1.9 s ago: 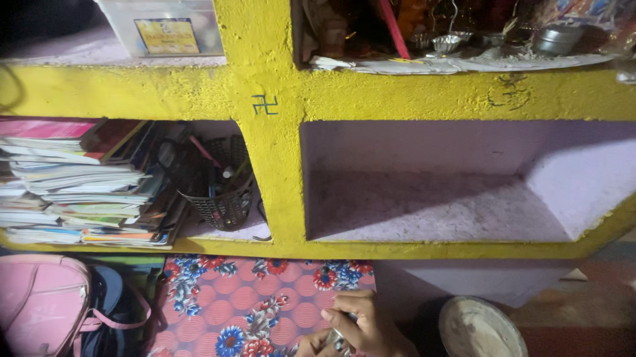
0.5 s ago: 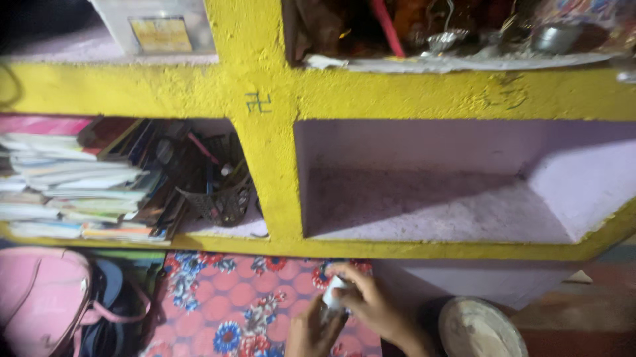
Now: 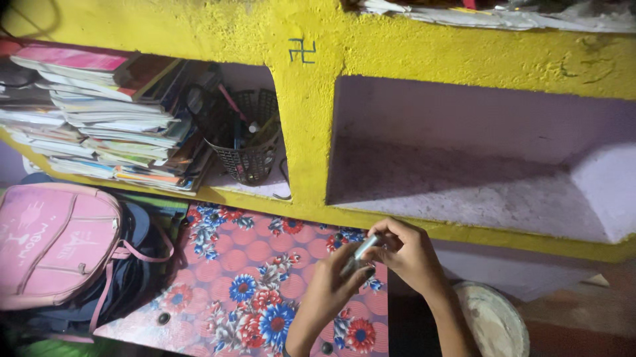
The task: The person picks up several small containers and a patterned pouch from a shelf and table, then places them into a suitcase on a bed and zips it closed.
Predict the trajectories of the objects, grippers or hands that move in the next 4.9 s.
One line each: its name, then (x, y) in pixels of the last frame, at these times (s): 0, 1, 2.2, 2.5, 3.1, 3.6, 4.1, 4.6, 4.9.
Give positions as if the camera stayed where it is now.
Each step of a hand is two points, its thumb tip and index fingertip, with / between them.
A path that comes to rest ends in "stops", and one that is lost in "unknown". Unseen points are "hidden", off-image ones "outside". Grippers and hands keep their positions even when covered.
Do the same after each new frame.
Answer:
small clear bottle with white cap: (363, 253) (361, 196) (360, 190) stops
gold foil henna cone: hidden hidden hidden hidden hidden outside outside (370, 134) (337, 200)
metal wristwatch: hidden hidden hidden hidden hidden outside outside (398, 162) (367, 194)
left hand: (372, 270)/(368, 250) (370, 201)/(365, 197) (392, 60)/(400, 18) (401, 25)/outside (407, 27)/outside (413, 30)/outside (427, 20)/outside (392, 157)/(372, 119) (344, 199)/(354, 185)
right hand: (363, 253)/(371, 237) outside outside/(417, 4) outside outside outside outside (419, 171)/(425, 158) (385, 207)/(386, 192)

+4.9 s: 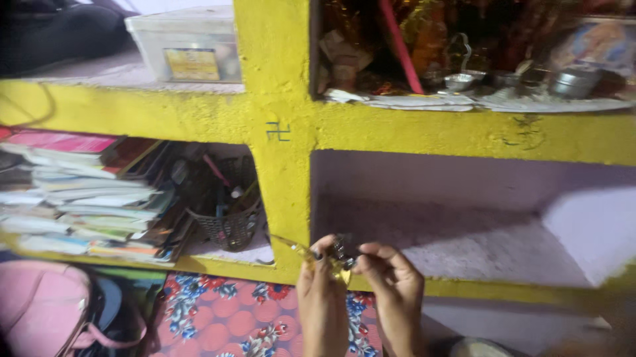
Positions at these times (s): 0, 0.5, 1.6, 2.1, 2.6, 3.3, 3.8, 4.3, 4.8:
gold foil henna cone: (316, 259) (324, 285) (315, 324) outside outside outside outside outside hidden
metal wristwatch: (344, 251) (348, 288) (333, 322) (302, 348) (271, 349) outside outside outside hidden
left hand: (322, 257)/(331, 243) (343, 286)/(343, 273) (290, 296)/(330, 285) (278, 329)/(304, 315) (235, 332)/(268, 305) outside outside outside unknown
right hand: (361, 262)/(361, 248) (361, 283)/(357, 279) (362, 301)/(356, 293) (320, 319)/(314, 318) (284, 342)/(278, 323) outside outside outside unknown

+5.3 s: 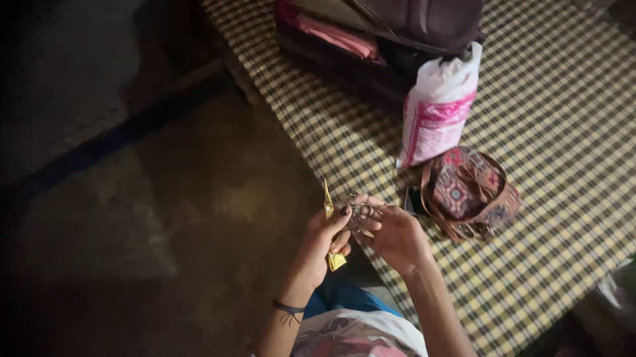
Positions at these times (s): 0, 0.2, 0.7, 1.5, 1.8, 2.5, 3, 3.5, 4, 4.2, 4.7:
gold foil henna cone: (331, 224) (330, 187) (297, 115) (277, 50) (290, 54) (297, 8) (320, 28) outside hidden hidden hidden
metal wristwatch: (359, 212) (352, 181) (319, 120) (335, 66) (334, 55) hidden hidden hidden hidden hidden hidden
purple and grey suitcase: (383, 35) (383, 35) (383, 35) (383, 35) (383, 35) outside outside outside outside outside outside
left hand: (347, 210)/(361, 202) (348, 177)/(361, 164) (315, 124)/(325, 111) (288, 31)/(298, 45) (294, 33)/(310, 42) outside (317, 18)/(320, 19) outside outside outside outside
right hand: (384, 206)/(364, 204) (372, 172)/(353, 172) (330, 121)/(319, 118) (340, 68)/(339, 58) (351, 52)/(342, 41) (355, 16)/(357, 9) outside outside outside outside outside

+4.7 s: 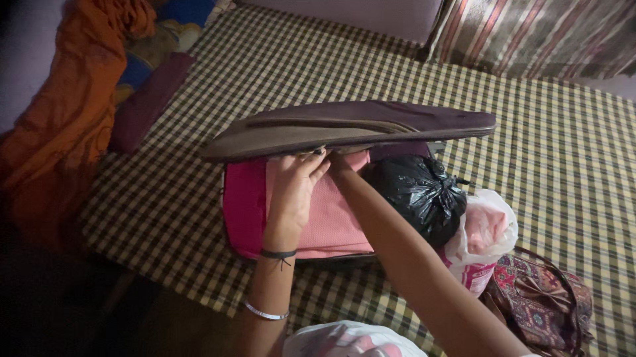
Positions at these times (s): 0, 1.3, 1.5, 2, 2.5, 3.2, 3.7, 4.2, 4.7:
purple and grey suitcase: (344, 167) (335, 177) (346, 187) (347, 229) stops
patterned handbag with brown straps: (540, 302) (540, 302) (540, 302) (540, 302) (540, 302) (514, 339) (529, 336) (503, 334) (514, 326)
left hand: (317, 152)/(318, 143) (314, 166)/(311, 153) (329, 177)/(330, 166) (409, 322)/(413, 310) outside outside (507, 342)/(499, 333) (451, 299)/(451, 307) (493, 341)/(461, 292)
right hand: (309, 138)/(310, 129) (335, 141)/(333, 126) (345, 157)/(350, 146) (443, 323)/(435, 324) outside outside outside (488, 354)/(492, 337) outside/(483, 351)

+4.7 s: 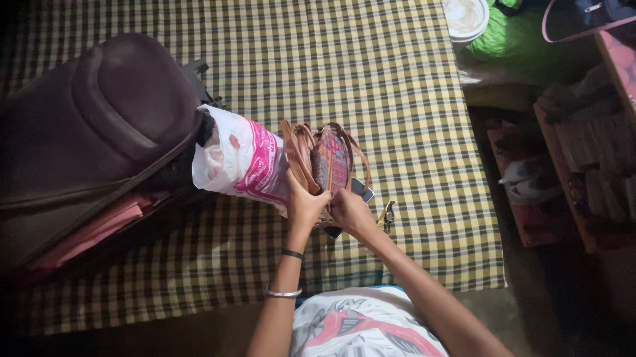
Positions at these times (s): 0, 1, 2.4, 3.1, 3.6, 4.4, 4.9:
gold foil henna cone: (383, 219) (383, 219) (383, 219) (383, 219) (383, 219) (371, 206) (327, 198)
metal wristwatch: (390, 214) (390, 214) (377, 199) (333, 192) hidden hidden hidden
left hand: (330, 187)/(289, 162) (320, 186)/(303, 160) (316, 188)/(297, 163) (320, 190)/(300, 166) (319, 190)/(298, 170) (314, 187)/(297, 166) (313, 187)/(297, 166)
right hand: (332, 209)/(337, 199) (348, 207)/(335, 200) (372, 208)/(382, 215) (341, 191)/(340, 191) (329, 212)/(323, 197) (371, 203)/(376, 209) (351, 188)/(342, 182)

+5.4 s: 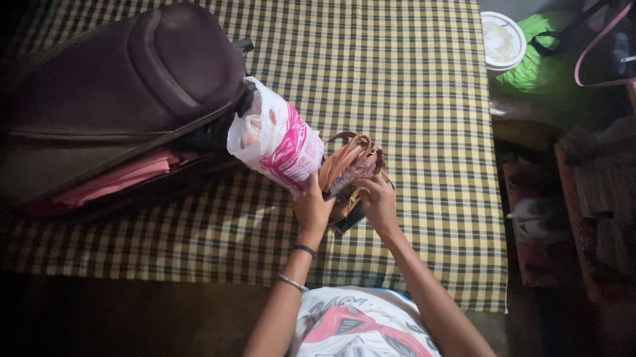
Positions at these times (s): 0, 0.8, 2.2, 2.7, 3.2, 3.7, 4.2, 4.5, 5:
left hand: (334, 196)/(317, 170) (336, 193)/(319, 171) (343, 186)/(317, 175) (342, 181)/(316, 170) (343, 179)/(318, 172) (344, 179)/(319, 171) (334, 186)/(313, 162) (333, 183)/(311, 165) (316, 191)/(313, 182)
right hand: (363, 191)/(356, 180) (345, 202)/(342, 193) (366, 185)/(365, 184) (367, 187)/(363, 179) (352, 199)/(350, 193) (335, 217)/(332, 207) (339, 217)/(331, 207) (347, 206)/(345, 194) (344, 205)/(346, 188)

